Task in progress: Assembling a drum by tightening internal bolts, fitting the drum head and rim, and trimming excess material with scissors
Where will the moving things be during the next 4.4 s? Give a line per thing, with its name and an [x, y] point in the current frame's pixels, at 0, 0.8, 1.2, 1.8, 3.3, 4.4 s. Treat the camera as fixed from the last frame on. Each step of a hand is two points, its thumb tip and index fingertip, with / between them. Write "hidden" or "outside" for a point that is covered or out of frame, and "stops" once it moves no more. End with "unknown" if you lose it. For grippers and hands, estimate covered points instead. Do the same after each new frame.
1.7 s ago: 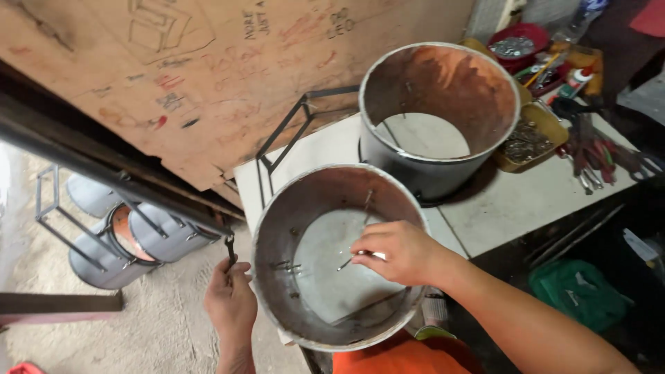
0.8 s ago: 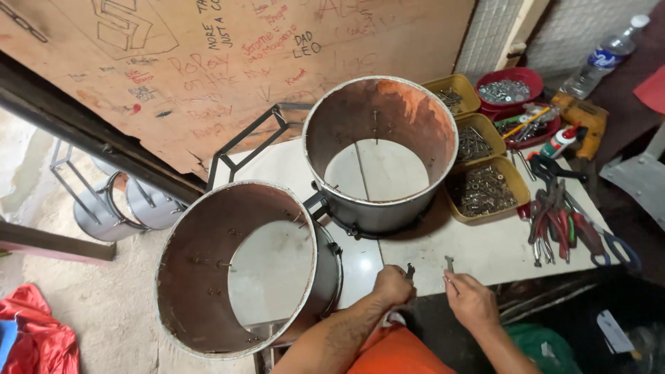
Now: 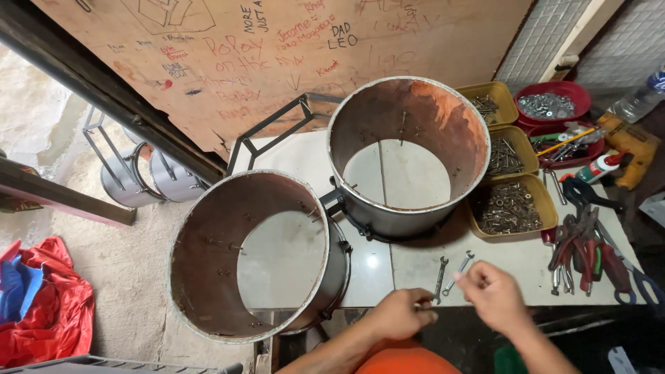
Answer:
pair of joined grey drums on a metal frame: [332, 202] [333, 200] [333, 200] [310, 217] [282, 183] [269, 158]
left hand: [435, 315]/[434, 297] [334, 311]/[325, 284] [306, 314]/[289, 324] [215, 316]/[203, 317] [107, 175]/[91, 190] [79, 113]/[61, 94]
right hand: [456, 277]/[476, 293] [386, 303]/[382, 288] [433, 213]/[429, 182] [397, 247]/[405, 239] [318, 125]/[328, 118] [419, 194]/[378, 159]

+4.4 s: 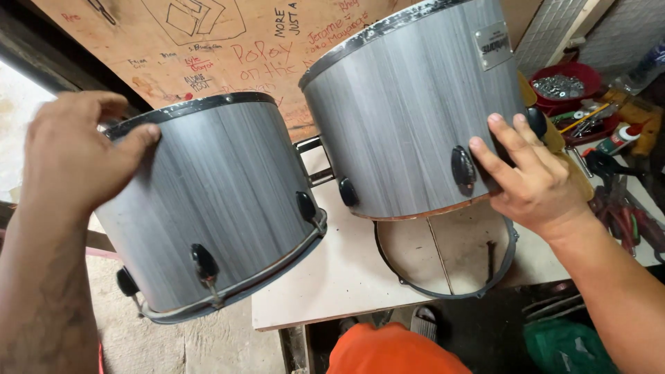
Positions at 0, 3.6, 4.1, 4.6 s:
pair of joined grey drums on a metal frame: [314, 162] hidden hidden [287, 135]
grey metal drum rim: [445, 237] [445, 237] [445, 237] [425, 225]
right hand: [513, 174]/[474, 143] [591, 200]/[593, 194] [591, 160]/[600, 153] [447, 298]/[447, 291]

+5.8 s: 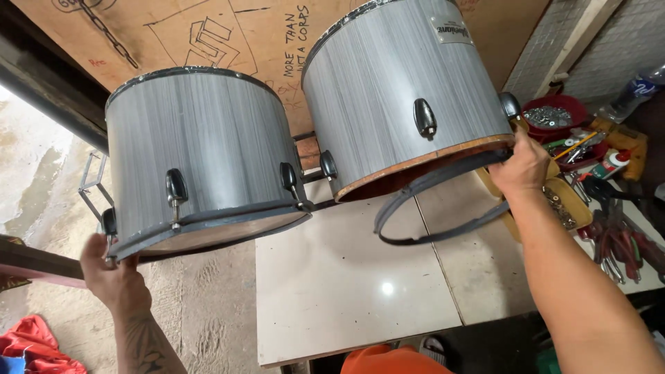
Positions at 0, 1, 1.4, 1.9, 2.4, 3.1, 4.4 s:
pair of joined grey drums on a metal frame: [315, 175] [313, 192] [335, 228] [344, 229] [337, 221] [337, 217] [338, 214]
grey metal drum rim: [447, 199] [476, 212] [508, 253] [507, 255] [491, 254] [544, 248] [239, 229]
left hand: [130, 240]/[100, 233] [83, 219]/[85, 250] [145, 204]/[142, 244] [179, 195]/[161, 226] [178, 204]/[174, 215] [199, 200]/[181, 206] [162, 236]/[169, 228]
right hand: [487, 145]/[508, 138] [521, 130]/[533, 137] [522, 148]/[521, 130] [514, 165]/[506, 147] [498, 160]/[488, 146] [548, 142]/[566, 135] [478, 188]/[480, 181]

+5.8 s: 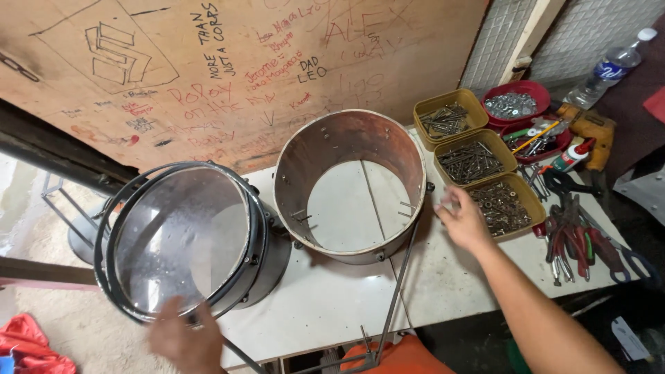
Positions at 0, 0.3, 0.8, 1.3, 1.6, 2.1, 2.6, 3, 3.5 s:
pair of joined grey drums on a metal frame: [279, 223] [277, 225] [278, 231] [300, 263] [294, 264] stops
grey metal drum rim: [177, 242] [177, 242] [177, 242] [177, 242] [193, 254] [196, 259] [264, 218] [292, 213] [351, 160]
left hand: [199, 295]/[180, 295] [365, 358]/[350, 368] outside outside [263, 324]/[245, 297] [243, 332]/[239, 324] [312, 304]/[312, 297] [351, 305]/[343, 277] [441, 296]/[442, 273]
right hand: [438, 206]/[447, 186] [397, 310]/[389, 302] [389, 338]/[388, 326] [407, 350]/[405, 333] [426, 354]/[422, 334] [444, 349]/[438, 333] [463, 355]/[457, 341] [505, 368]/[499, 353] outside

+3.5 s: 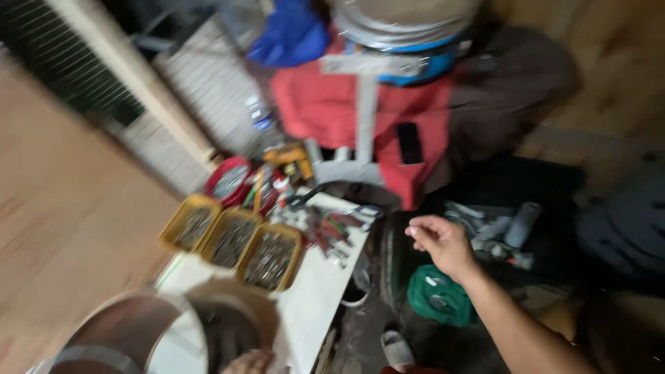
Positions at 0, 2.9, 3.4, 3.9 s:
clear plastic drum head: hidden outside [629, 134] [430, 307]
left hand: [286, 364]/[272, 346] [446, 274]/[447, 248] [505, 180]/[491, 183] [407, 335]/[398, 330]
right hand: [413, 230]/[411, 225] outside [627, 275]/[623, 264] outside

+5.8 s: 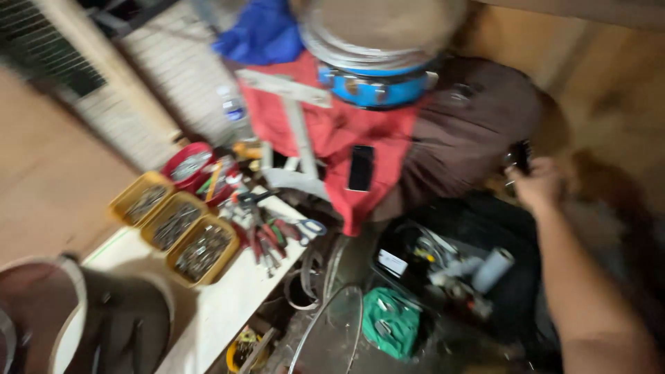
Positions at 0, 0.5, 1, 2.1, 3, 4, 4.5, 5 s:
clear plastic drum head: hidden [283, 354] [215, 328] [147, 308] [230, 274] [180, 358] [117, 352] outside

